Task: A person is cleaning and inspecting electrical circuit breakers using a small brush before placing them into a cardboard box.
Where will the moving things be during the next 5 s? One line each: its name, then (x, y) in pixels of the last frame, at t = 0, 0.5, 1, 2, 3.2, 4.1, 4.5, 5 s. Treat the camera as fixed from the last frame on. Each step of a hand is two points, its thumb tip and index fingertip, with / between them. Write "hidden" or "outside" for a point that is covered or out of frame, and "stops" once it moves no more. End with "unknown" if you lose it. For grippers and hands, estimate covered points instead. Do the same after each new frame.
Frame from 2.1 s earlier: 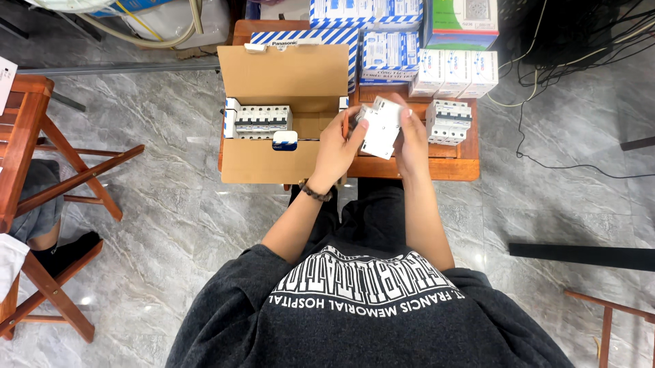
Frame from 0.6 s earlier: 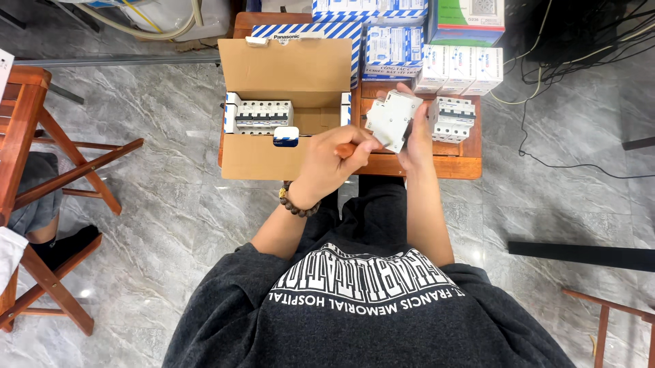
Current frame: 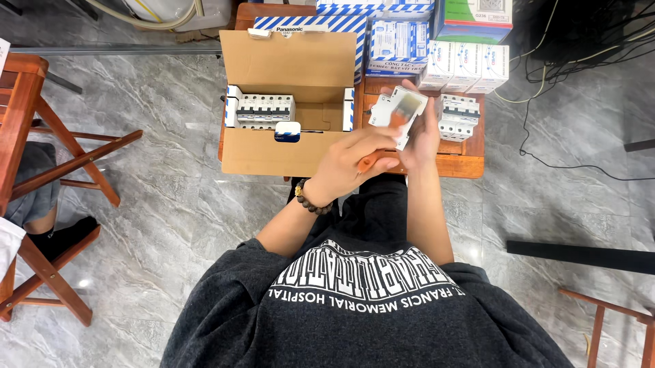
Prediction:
white two-pole circuit breaker: (399, 116) (401, 115) (399, 120) (407, 131) (407, 134) (423, 132) (417, 136) (384, 116)
small orange-handled brush: (387, 135) (364, 145) (384, 123) (387, 152) (385, 152) (360, 179) (365, 186) (356, 172)
left hand: (397, 163)/(394, 154) (378, 149)/(369, 156) (382, 137)/(378, 136) (391, 161)/(385, 162) (393, 158)/(386, 164) (390, 143)/(400, 159) (392, 143)/(383, 156) (375, 134)/(374, 128)
right hand: (432, 100)/(405, 81) (434, 96)/(405, 80) (430, 102)/(402, 94) (437, 102)/(401, 110) (437, 107)/(404, 104) (471, 116)/(420, 96) (465, 117)/(412, 94) (424, 96)/(389, 91)

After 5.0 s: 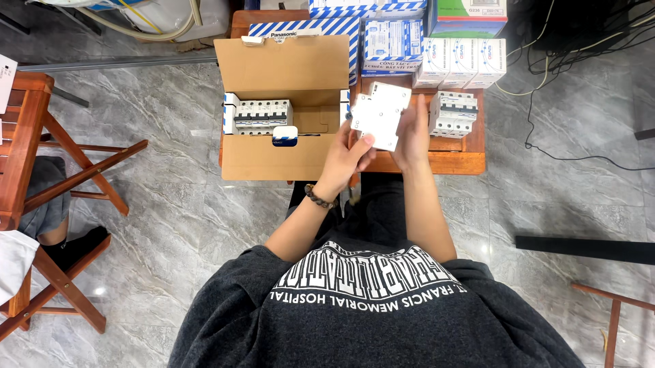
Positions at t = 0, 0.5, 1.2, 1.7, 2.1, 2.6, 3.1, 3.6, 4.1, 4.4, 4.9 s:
white two-pole circuit breaker: (380, 117) (392, 118) (396, 125) (400, 126) (396, 128) (406, 121) (406, 124) (401, 128) (387, 131) (401, 126) (403, 125)
small orange-handled brush: (354, 174) (362, 156) (362, 138) (366, 147) (368, 145) (369, 143) (367, 139) (368, 140) (355, 139) (345, 138) (328, 136)
left hand: (371, 135)/(371, 129) (389, 157)/(370, 145) (398, 137)/(394, 86) (401, 128)/(395, 92) (393, 120)/(394, 93) (407, 143)/(403, 118) (402, 144)/(401, 88) (401, 135)/(396, 96) (376, 115)/(382, 101) (404, 154)/(401, 107) (342, 119)/(359, 125)
right hand: (418, 95)/(384, 91) (407, 95)/(380, 96) (413, 104)/(378, 102) (412, 110)/(393, 108) (411, 109)/(393, 111) (424, 100)/(398, 100) (425, 103)/(390, 100) (419, 109)/(392, 105) (408, 109)/(383, 111) (416, 105)/(392, 104) (428, 101)/(392, 98)

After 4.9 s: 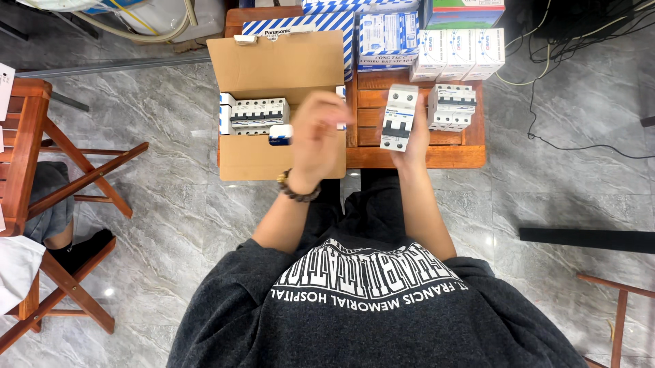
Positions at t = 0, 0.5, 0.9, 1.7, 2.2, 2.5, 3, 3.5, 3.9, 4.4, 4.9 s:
white two-pole circuit breaker: (398, 119) (410, 113) (410, 115) (406, 117) (404, 119) (407, 120) (408, 116) (413, 113) (417, 113) (397, 115) (393, 121)
small orange-handled brush: (319, 133) (324, 145) (348, 136) (352, 131) (356, 131) (333, 109) (345, 122) (352, 138) (334, 135) (357, 152) hidden
left hand: (334, 115)/(350, 121) (305, 125)/(339, 135) (331, 115)/(338, 121) (356, 125)/(365, 137) (352, 127)/(362, 138) (341, 93)/(346, 104) (335, 101)/(347, 123) (355, 138)/(360, 151) (333, 120)/(345, 136) (386, 122)/(382, 107) (394, 132)/(397, 100)
right hand: (422, 94)/(386, 92) (437, 92)/(399, 84) (437, 93)/(411, 89) (433, 94)/(414, 101) (430, 94)/(414, 104) (431, 93)/(408, 101) (436, 92)/(407, 92) (438, 94)/(409, 87) (440, 94)/(405, 90) (422, 98)/(401, 93) (413, 100)/(395, 101)

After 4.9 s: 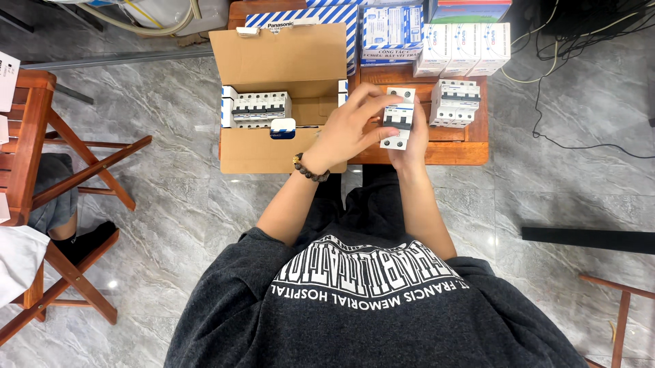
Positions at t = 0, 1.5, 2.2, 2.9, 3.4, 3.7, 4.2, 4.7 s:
white two-pole circuit breaker: (397, 118) (389, 115) (370, 96) (302, 96) (295, 107) stops
small orange-handled brush: hidden (313, 97) (284, 76) (251, 132) (258, 140) (261, 139) (255, 156) (267, 145)
left hand: (397, 129)/(401, 97) (361, 109)/(393, 106) (350, 105)/(355, 77) (305, 101)/(283, 96) (303, 110)/(281, 104) (305, 113)/(279, 100) (306, 108)/(283, 99) (319, 123)/(300, 105)
right hand: (417, 97)/(399, 97) (404, 95)/(378, 97) (411, 95)/(370, 99) (346, 135)/(339, 117) (341, 134)/(338, 110) (341, 136)/(341, 109) (437, 106)/(466, 81) (450, 137)/(480, 79)

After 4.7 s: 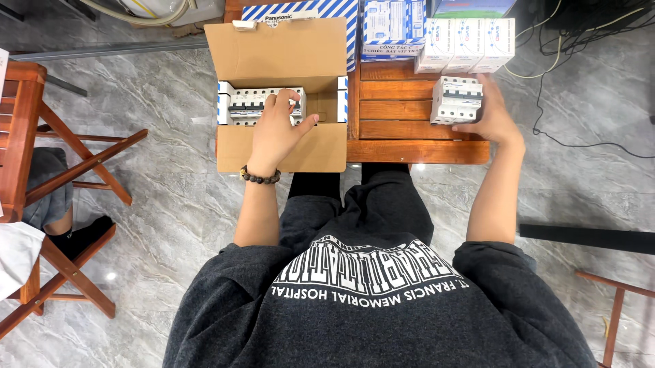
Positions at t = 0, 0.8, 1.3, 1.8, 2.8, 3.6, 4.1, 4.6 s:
small orange-handled brush: (264, 142) (287, 121) (331, 133) (332, 130) (365, 129) (360, 129) (365, 152) (368, 134)
white two-pole circuit breaker: (468, 101) (499, 82) (410, 87) (393, 76) (398, 77) (394, 80) (403, 93) (403, 96)
left hand: (317, 119)/(298, 101) (299, 106)/(310, 97) (316, 125)/(337, 125) (331, 134)/(341, 125) (371, 132)/(371, 135) (356, 125)/(366, 133) (370, 166)/(378, 149) (384, 149)/(381, 141)
right hand: (450, 133)/(483, 74) (453, 107)/(523, 51) (393, 117)/(425, 47) (367, 100)/(412, 37) (366, 101)/(419, 39) (369, 106)/(415, 43) (440, 101)/(409, 43) (439, 98)/(405, 47)

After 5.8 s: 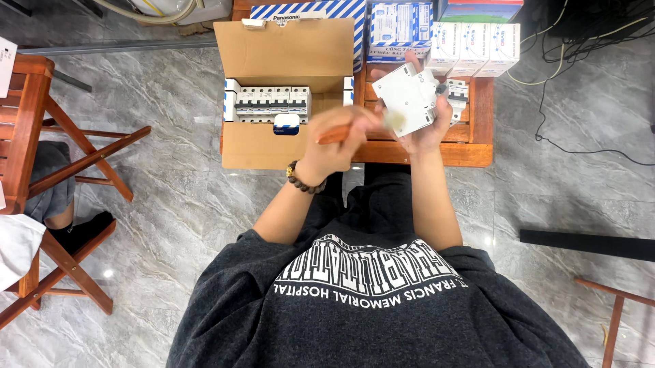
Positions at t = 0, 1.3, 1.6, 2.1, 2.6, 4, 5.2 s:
small orange-handled brush: (358, 129) (324, 113) (332, 115) (349, 127) (362, 145) (366, 116) (309, 115)
white two-pole circuit breaker: (408, 99) (409, 107) (400, 110) (393, 106) (404, 102) (404, 93) (418, 89)
left hand: (364, 120)/(374, 127) (326, 95)/(339, 108) (353, 97)/(353, 109) (364, 118)/(356, 131) (375, 146)/(369, 144) (401, 119)/(385, 85) (314, 110)/(325, 92)
right hand: (443, 99)/(409, 56) (403, 137)/(414, 70) (377, 136)/(414, 78) (369, 131)/(408, 74) (379, 121)/(422, 66) (386, 107)/(431, 60) (460, 78)/(404, 61)

